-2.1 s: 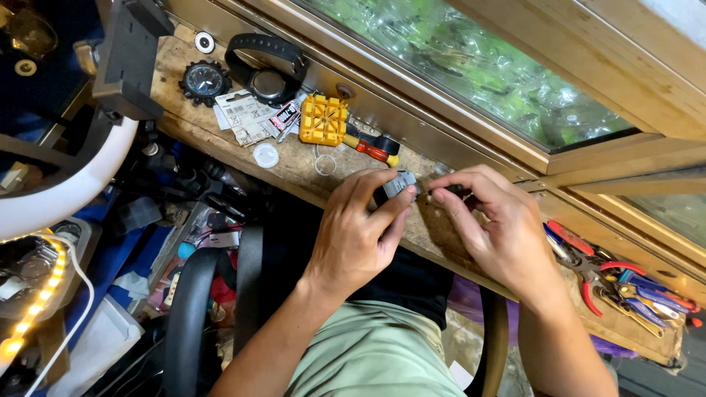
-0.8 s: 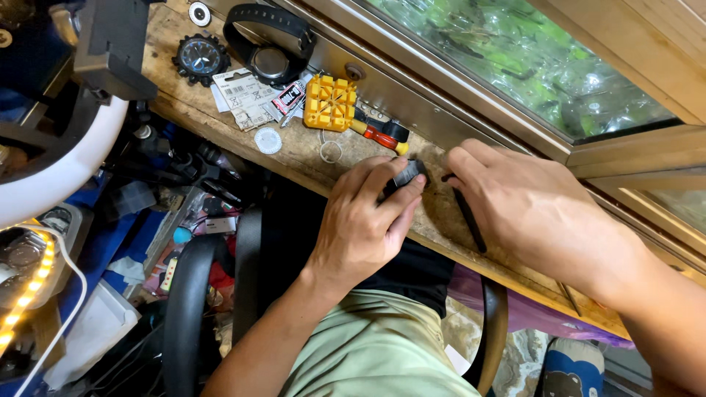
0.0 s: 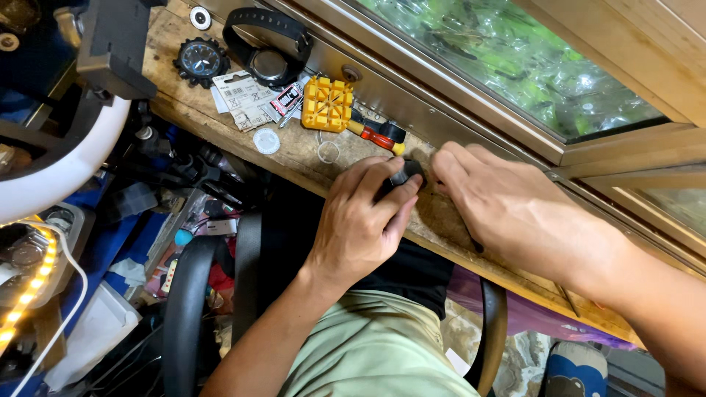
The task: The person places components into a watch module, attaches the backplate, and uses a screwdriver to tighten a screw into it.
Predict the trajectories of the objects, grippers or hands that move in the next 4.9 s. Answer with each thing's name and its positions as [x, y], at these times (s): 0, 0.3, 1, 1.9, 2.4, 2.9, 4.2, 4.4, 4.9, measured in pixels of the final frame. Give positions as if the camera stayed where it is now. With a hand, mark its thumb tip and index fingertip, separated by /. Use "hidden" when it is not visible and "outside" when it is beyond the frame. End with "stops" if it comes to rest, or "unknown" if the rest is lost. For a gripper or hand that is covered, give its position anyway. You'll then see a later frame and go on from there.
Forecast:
black watch case with module: [402, 178] [400, 178] [399, 180] [400, 180] [399, 178] [396, 178] [424, 178] stops
small black screwdriver: hidden hidden [448, 180] [449, 156] [438, 155] hidden [439, 148] stops
left hand: [413, 198]/[418, 183] [411, 195]/[417, 181] [413, 196]/[421, 183] [415, 196]/[421, 184] [414, 197]/[419, 184] [412, 198]/[417, 183] [417, 167]/[415, 165] [414, 164]/[409, 174] [422, 165]/[418, 160]
right hand: [458, 190]/[453, 199] [454, 202]/[428, 178] [451, 191]/[441, 176] [437, 165]/[442, 155] [437, 165]/[430, 156] [436, 166]/[425, 156] [430, 164]/[434, 153] [423, 157]/[448, 155] [436, 161]/[422, 141]

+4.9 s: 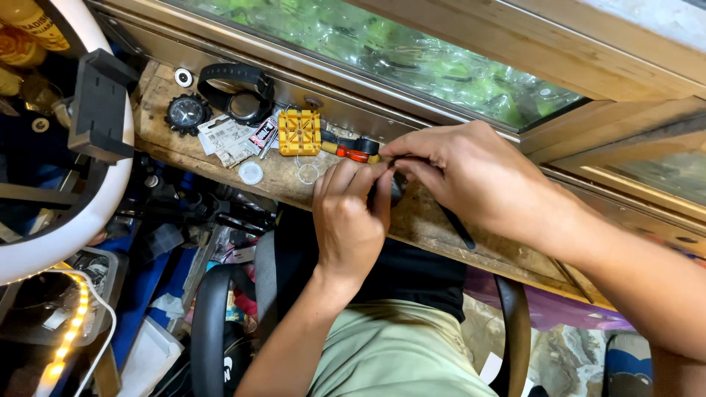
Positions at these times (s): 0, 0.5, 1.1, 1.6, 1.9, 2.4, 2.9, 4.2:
black watch case with module: [397, 187] [396, 187] [395, 187] [396, 188] [396, 187] [386, 188] [385, 191] [384, 196]
small black screwdriver: [398, 154] [393, 158] [395, 154] [392, 155] [392, 156] hidden hidden [415, 167]
left hand: [389, 173]/[386, 169] [388, 173]/[384, 176] [385, 173]/[383, 174] [384, 175]/[381, 177] [389, 174]/[383, 169] [413, 201]/[375, 158] [406, 197]/[381, 160] [412, 200]/[380, 172]
right hand: [397, 168]/[383, 151] [399, 162]/[388, 147] [399, 163]/[387, 144] [389, 170]/[384, 143] [399, 160]/[388, 127] [400, 164]/[386, 148] [392, 165]/[386, 145] [421, 162]/[423, 141]

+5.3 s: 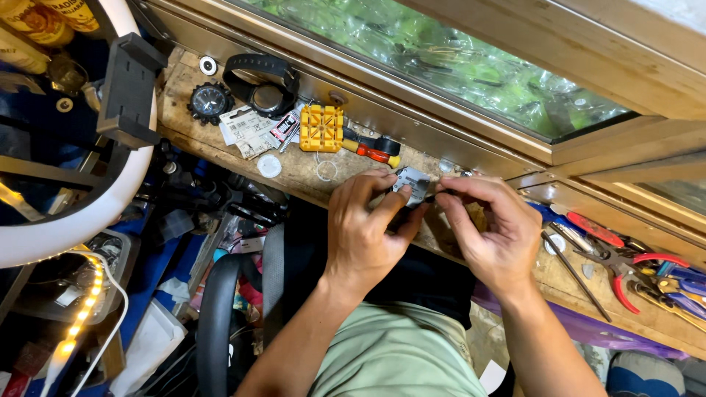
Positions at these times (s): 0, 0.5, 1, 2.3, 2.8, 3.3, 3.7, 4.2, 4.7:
small black screwdriver: [447, 193] [433, 206] [429, 204] [431, 202] [431, 203] [431, 204] [431, 201] [436, 189] [416, 185]
left hand: [422, 200]/[408, 194] [418, 202]/[406, 193] [415, 204]/[407, 194] [414, 201]/[403, 196] [415, 203]/[406, 194] [418, 206]/[393, 165] [419, 208]/[390, 165] [418, 206]/[392, 165] [413, 211]/[392, 166]
right hand: [440, 194]/[446, 181] [425, 211]/[434, 203] [428, 204]/[436, 198] [438, 203]/[443, 189] [434, 203]/[440, 196] [429, 207]/[441, 197] [428, 204]/[438, 190] [444, 192]/[452, 170] [416, 186]/[418, 168]

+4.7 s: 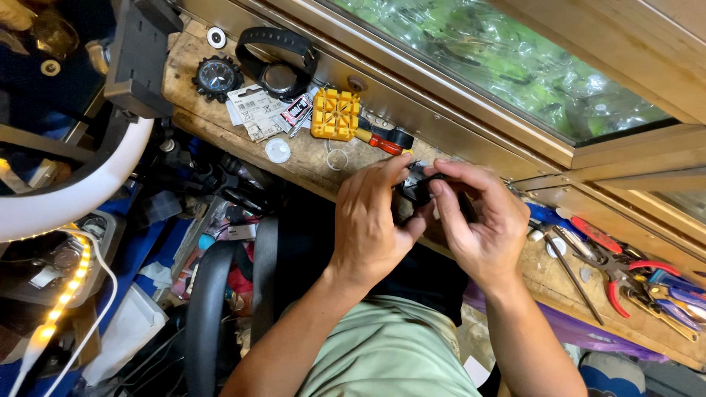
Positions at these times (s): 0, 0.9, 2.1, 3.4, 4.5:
black watch case with module: [413, 190] [407, 192] [411, 194] [418, 194] [416, 207]
silver watch backplate: [416, 180] [414, 180] [415, 184] [421, 189] [418, 198]
left hand: [424, 206]/[410, 158] [422, 205]/[411, 156] [425, 205]/[413, 157] [442, 210]/[420, 160] [427, 221]/[425, 163]
right hand: [434, 180]/[439, 162] [417, 195]/[416, 185] [425, 192]/[427, 176] [438, 196]/[439, 183] [431, 204]/[427, 187]

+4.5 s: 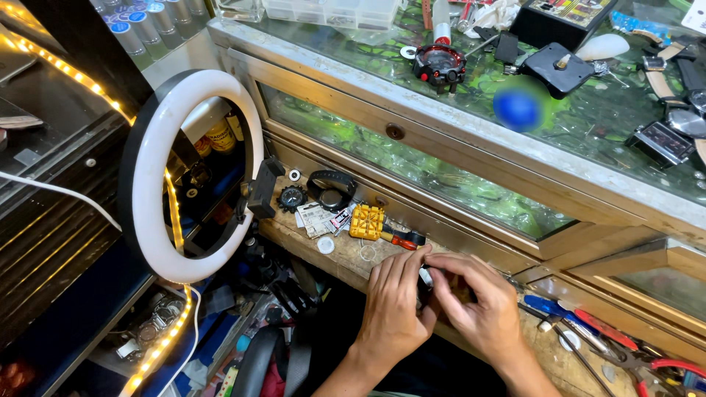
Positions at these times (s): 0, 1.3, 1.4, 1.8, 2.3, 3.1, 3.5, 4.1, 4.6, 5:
black watch case with module: [425, 282] [432, 275] [433, 274] [433, 271] [445, 268] [447, 266] [446, 266] [445, 262] [451, 262] [455, 264]
silver watch backplate: [426, 276] [435, 272] [435, 271] [436, 268] [446, 268] [449, 267] [448, 267] [446, 264] [451, 276] [457, 301]
small black screwdriver: hidden [454, 261] [459, 262] [480, 264] [478, 270] [476, 264] [476, 265] [493, 268] [472, 265] hidden
left hand: [435, 294]/[429, 250] [439, 285]/[428, 247] [440, 285]/[429, 247] [444, 282]/[430, 244] [455, 284]/[436, 242] [454, 284]/[434, 240] [452, 282]/[433, 237] [451, 280]/[428, 237] [452, 295]/[426, 232] [443, 306]/[441, 234]
right hand: [432, 276]/[428, 263] [461, 268]/[461, 253] [468, 267]/[468, 255] [495, 265]/[497, 257] [485, 271]/[488, 261] [477, 269]/[478, 261] [476, 270]/[477, 262] [505, 274]/[507, 261] [483, 284]/[475, 264] [473, 312]/[449, 272]

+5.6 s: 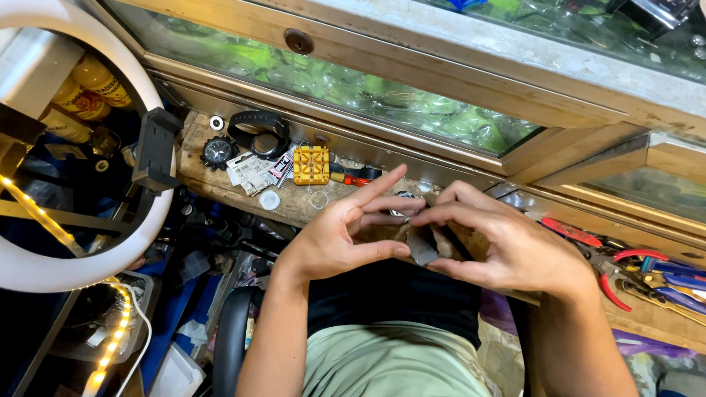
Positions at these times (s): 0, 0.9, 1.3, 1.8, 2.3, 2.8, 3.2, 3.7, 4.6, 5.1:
silver watch backplate: [421, 245] [418, 214] [411, 212] [408, 212] [408, 212] [408, 213] [403, 214] stops
small black screwdriver: hidden hidden hidden hidden hidden [444, 192] [460, 202] [445, 201] [440, 197] [434, 196]
left hand: [404, 254]/[405, 168] [412, 239]/[385, 221] [412, 240]/[389, 209] [409, 242]/[389, 215] [410, 242]/[389, 216] [426, 226]/[401, 199] [416, 229]/[400, 201] stops
right hand: [432, 265]/[410, 228] [413, 241]/[426, 199] [407, 237]/[414, 196] [406, 235]/[408, 195] [407, 237]/[411, 195] [474, 200]/[450, 183] [463, 211]/[456, 199] [440, 206]/[446, 192] [437, 200]/[439, 188] [431, 202]/[434, 193]

